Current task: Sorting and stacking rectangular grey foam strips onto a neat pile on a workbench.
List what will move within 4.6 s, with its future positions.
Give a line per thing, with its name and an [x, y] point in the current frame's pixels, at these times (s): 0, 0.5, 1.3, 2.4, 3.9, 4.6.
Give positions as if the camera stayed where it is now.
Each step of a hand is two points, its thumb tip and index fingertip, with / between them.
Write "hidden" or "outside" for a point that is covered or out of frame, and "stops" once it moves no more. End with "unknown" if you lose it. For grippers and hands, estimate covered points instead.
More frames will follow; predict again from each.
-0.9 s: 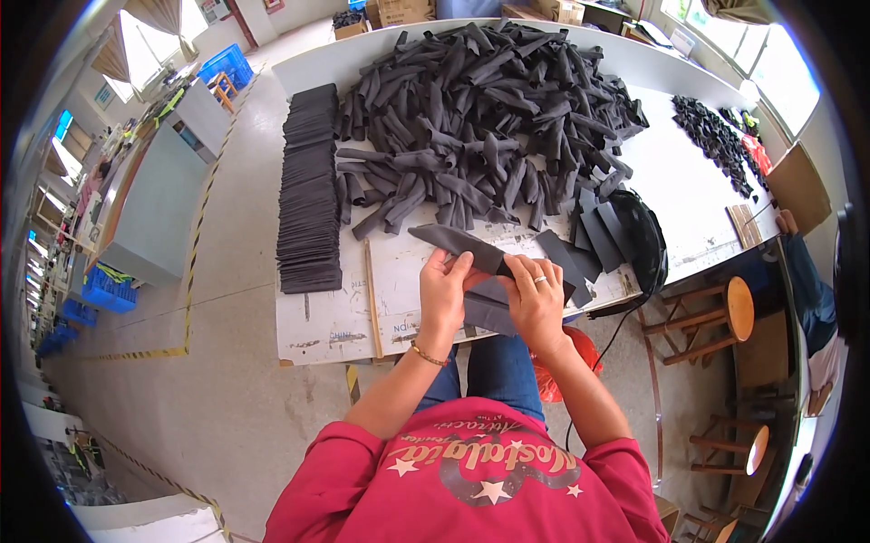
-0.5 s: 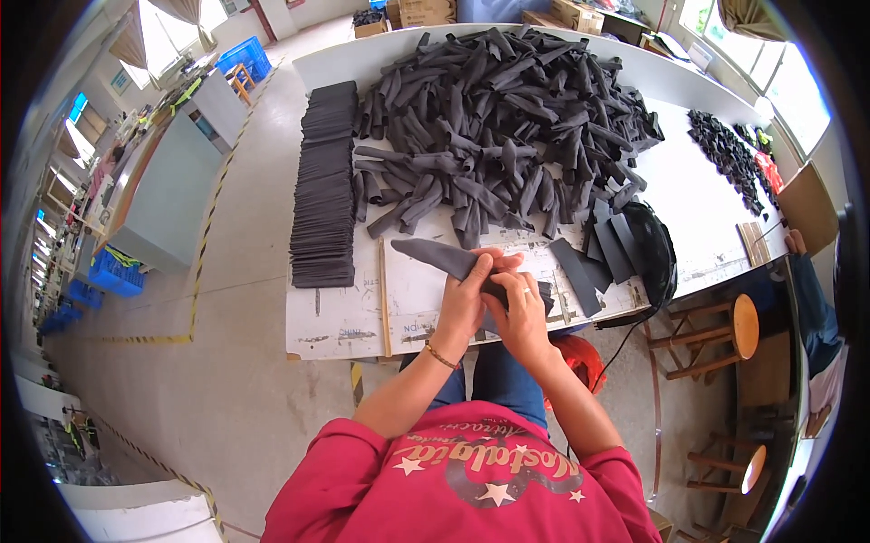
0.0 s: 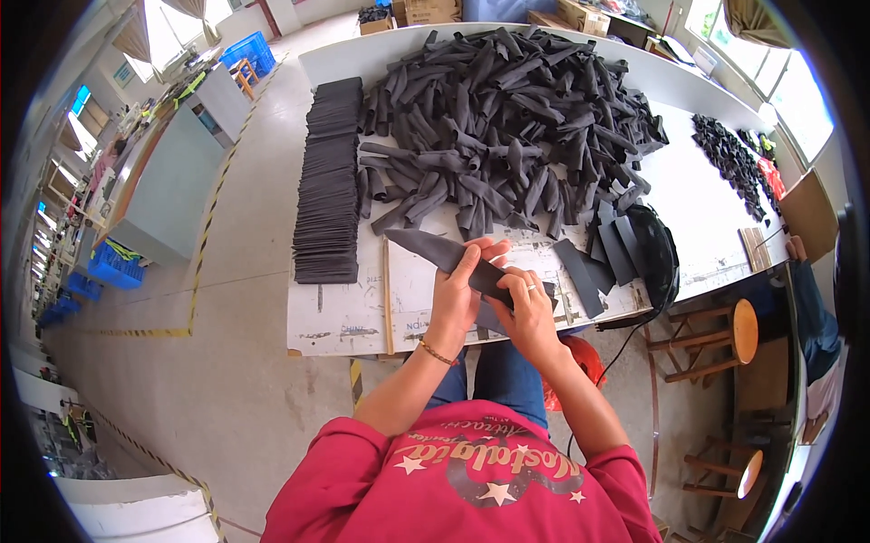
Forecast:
grey fabric sleeve: [446, 257] [441, 263] [446, 263] [437, 266] [435, 262] [479, 264]
left hand: [473, 247]/[488, 241] [469, 251]/[485, 245] [477, 257]/[493, 251] [453, 248]/[471, 238] [435, 244]/[455, 231] [445, 257]/[447, 258]
right hand: [496, 300]/[504, 282] [492, 300]/[501, 281] [492, 298]/[497, 288] [496, 298]/[502, 293] [490, 274]/[487, 283] [511, 303]/[522, 275]

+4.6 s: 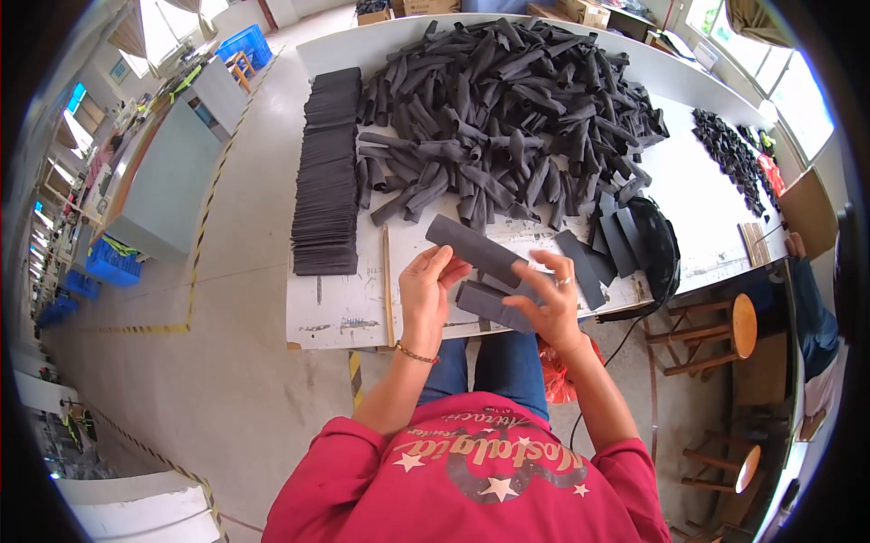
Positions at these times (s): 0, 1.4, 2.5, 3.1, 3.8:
grey fabric sleeve: [483, 252] [518, 276] stops
grey fabric sleeve: [391, 208] [399, 200] [432, 228] [448, 239] [465, 246]
black rectangular insert strip: hidden [578, 256] [605, 246] [520, 275] [510, 266]
left hand: [446, 247]/[448, 247] [386, 198]/[387, 196] [428, 231]/[430, 226] [457, 232]/[462, 235] [471, 237]/[477, 240]
right hand: [514, 293]/[524, 264] [577, 278]/[586, 271] [611, 248]/[622, 238] [525, 293]/[531, 266] [525, 280]/[522, 263]

